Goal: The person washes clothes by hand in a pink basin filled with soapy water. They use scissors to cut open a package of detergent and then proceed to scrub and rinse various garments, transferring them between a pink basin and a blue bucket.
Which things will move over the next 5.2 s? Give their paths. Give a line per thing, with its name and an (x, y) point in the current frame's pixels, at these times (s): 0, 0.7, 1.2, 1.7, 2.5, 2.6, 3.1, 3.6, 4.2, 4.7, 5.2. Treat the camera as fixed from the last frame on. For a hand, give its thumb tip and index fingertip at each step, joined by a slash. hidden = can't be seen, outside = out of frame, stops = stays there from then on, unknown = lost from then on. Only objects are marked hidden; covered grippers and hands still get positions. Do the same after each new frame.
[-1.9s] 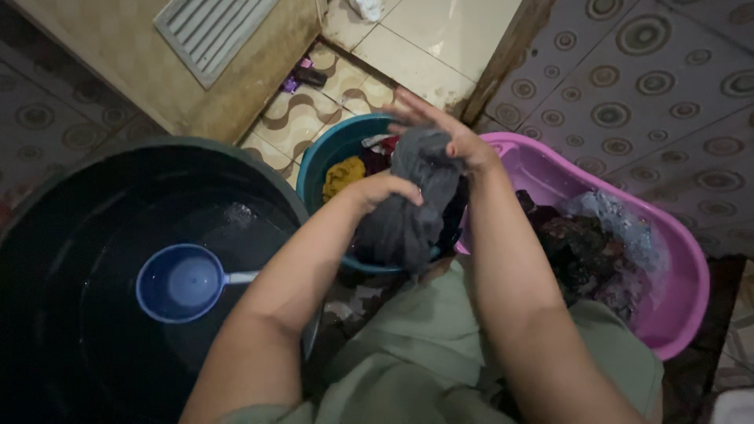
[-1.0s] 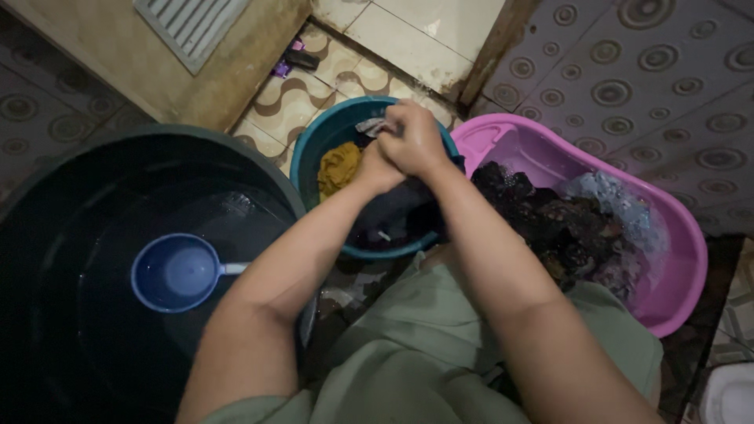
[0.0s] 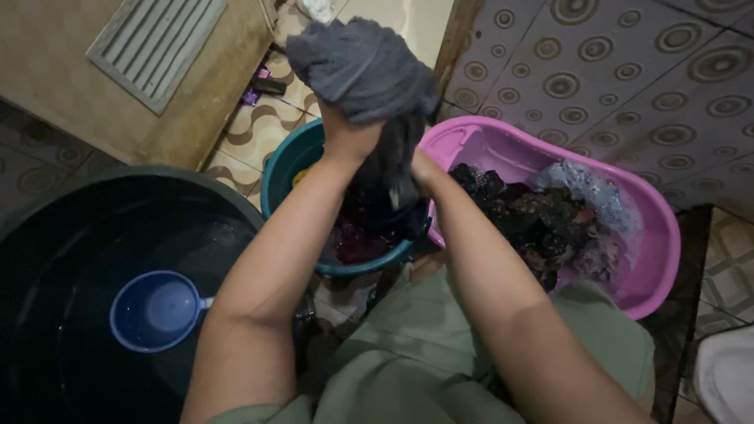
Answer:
gray garment: (371, 100) (354, 133) (363, 138) (343, 129) (360, 139) (359, 141) (362, 164) (398, 185) (420, 195) (524, 181) (511, 197)
left hand: (394, 99)/(370, 66) (341, 136)/(349, 119) (342, 126)/(362, 121) (334, 120)/(327, 109) (325, 116)/(358, 116) (329, 117)/(360, 118) (364, 147)/(380, 156) (397, 196)/(399, 168) (411, 205)/(403, 183) (528, 174)/(518, 141) (360, 156)/(362, 144)
right hand: (395, 140)/(383, 153) (393, 139)/(378, 135) (400, 144)/(394, 117) (390, 128)/(362, 133) (382, 158)/(394, 125) (383, 165)/(398, 123) (360, 237)/(347, 226) (362, 263)/(353, 252) (370, 254)/(355, 250) (567, 197)/(569, 179) (412, 176)/(409, 162)

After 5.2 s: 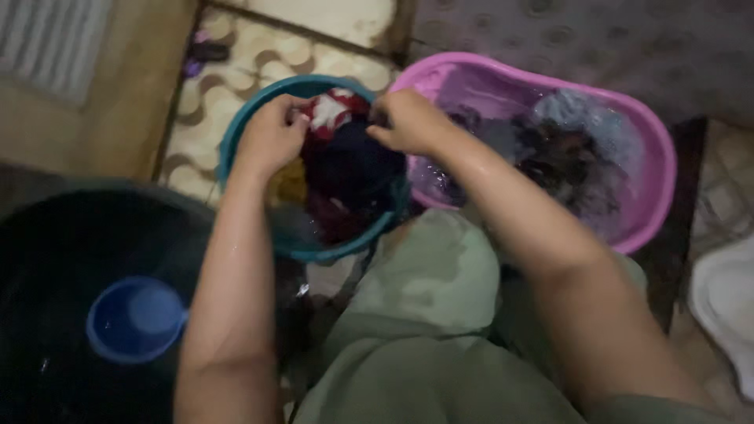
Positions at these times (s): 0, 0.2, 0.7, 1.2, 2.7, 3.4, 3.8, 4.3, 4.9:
maroon garment: (336, 218) (336, 218) (336, 218) (312, 204) (312, 161) (316, 85) (280, 147) (336, 127) (304, 151)
mustard yellow cloth: (289, 184) (289, 184) (312, 193) (282, 152) hidden hidden hidden (244, 198) (244, 198)
left hand: (310, 122)/(311, 108) (283, 152)/(286, 146) (278, 140)/(276, 134) (259, 106)/(271, 110) (323, 145)/(266, 64) (292, 129)/(274, 99) (300, 126)/(234, 59) (322, 152)/(265, 58) (298, 137)/(342, 134)
right hand: (372, 135)/(366, 119) (313, 174)/(298, 129) (291, 214)/(282, 203) (310, 152)/(298, 146) (328, 138)/(316, 129) (339, 48)/(363, 76) (317, 168)/(308, 60) (387, 61)/(352, 50) (365, 81)/(314, 31)

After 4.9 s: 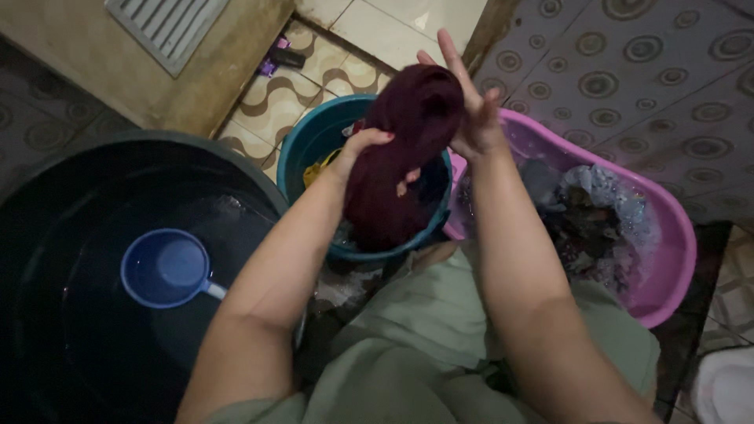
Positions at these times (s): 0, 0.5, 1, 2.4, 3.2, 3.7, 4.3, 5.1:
maroon garment: (401, 147) (412, 159) (402, 119) (341, 98) (397, 143) (422, 159) (559, 232) (559, 232)
mustard yellow cloth: (318, 172) (318, 172) (318, 172) (318, 172) (318, 172) (318, 172) (318, 172) (340, 188)
left hand: (385, 137)/(422, 145) (435, 163)/(418, 123) (413, 144)/(386, 113) (343, 94)/(332, 88) (406, 151)/(404, 155) (445, 150)/(442, 139) (517, 177)/(521, 155) (319, 161)/(323, 151)
right hand: (472, 100)/(429, 51) (398, 111)/(411, 94) (399, 117)/(421, 80) (428, 142)/(399, 136) (376, 220)/(375, 203) (445, 208)/(454, 182) (620, 190)/(633, 168) (317, 210)/(313, 200)

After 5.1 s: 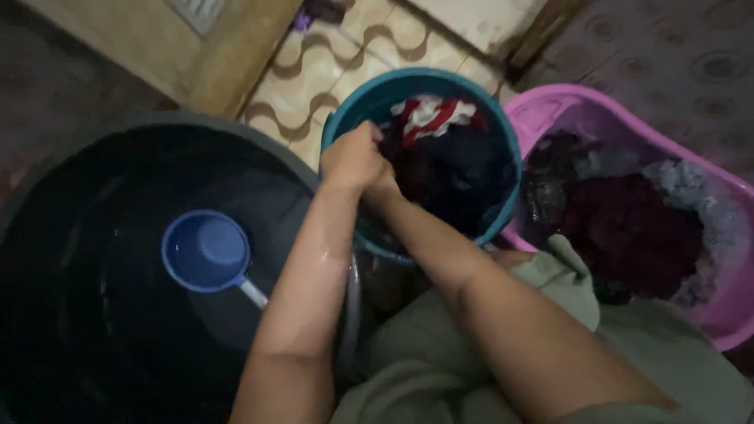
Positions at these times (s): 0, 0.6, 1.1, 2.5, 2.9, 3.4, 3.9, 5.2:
mustard yellow cloth: (389, 177) (401, 184) (414, 131) (634, 178) stops
black and yellow garment: hidden hidden hidden (402, 196) (406, 179) (412, 158) (416, 140) (450, 116)
left hand: (372, 147)/(376, 135) (401, 120)/(377, 118) (404, 112)/(429, 98) (420, 115)/(425, 100) (371, 136)/(380, 124) (361, 141)/(367, 127) (389, 140)/(394, 100) (471, 129)/(445, 60)
right hand: (356, 190)/(352, 178) (388, 142)/(387, 145) (405, 175)/(426, 127) (520, 149)/(521, 127) (335, 172)/(332, 161) (351, 188)/(346, 180) (434, 99)/(431, 90) (449, 125)/(460, 90)

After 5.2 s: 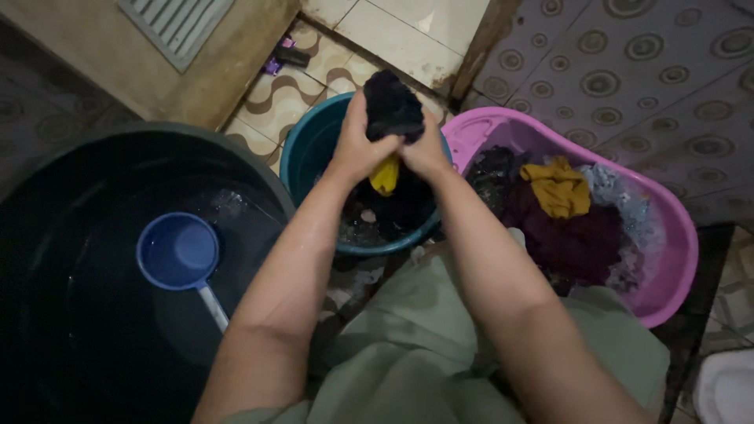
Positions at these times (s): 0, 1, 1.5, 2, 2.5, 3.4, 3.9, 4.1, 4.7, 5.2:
black and yellow garment: (390, 130) (393, 125) (380, 126) (385, 168) (599, 168) (547, 190) stops
dark burgundy garment with white tag: hidden hidden hidden hidden hidden (362, 173) (362, 173) (360, 167) (349, 164) (359, 173)
left hand: (404, 136)/(375, 82) (372, 128)/(366, 100) (338, 106)/(355, 104) (387, 127)/(398, 127) (559, 165)/(572, 130) (323, 153)/(327, 145) (320, 165)/(320, 151) (321, 164)/(320, 150) (325, 152)/(320, 142) (325, 153)/(320, 146)
right hand: (390, 137)/(397, 108) (441, 88)/(391, 100) (395, 100)/(396, 95) (389, 169)/(394, 141) (651, 146)/(665, 142) (309, 188)/(298, 179) (323, 208)/(319, 194) (341, 214)/(332, 203) (384, 173)/(380, 164) (392, 169)/(384, 137)

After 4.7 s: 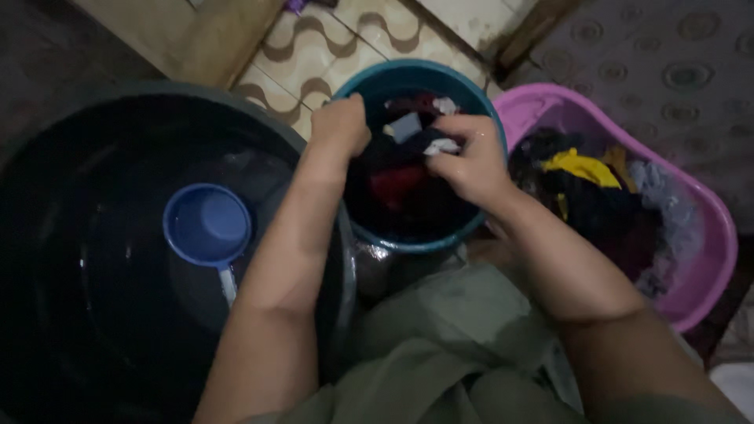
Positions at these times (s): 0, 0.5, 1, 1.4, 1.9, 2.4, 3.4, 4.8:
dark burgundy garment with white tag: (406, 153) (406, 159) (442, 150) (484, 100) (426, 101) (469, 107) (530, 64) (601, 74)
left hand: (361, 126)/(355, 114) (361, 128)/(355, 119) (439, 187)/(422, 75) (470, 175)/(444, 73) (402, 107)/(397, 81) (465, 105)/(414, 43) (411, 109)/(421, 72) (470, 178)/(452, 63)
right hand: (437, 164)/(433, 153) (433, 153)/(428, 116) (450, 122)/(447, 105) (526, 34)/outside (461, 124)/(492, 23) (434, 111)/(466, 40) (593, 24)/outside (728, 44)/(706, 5)

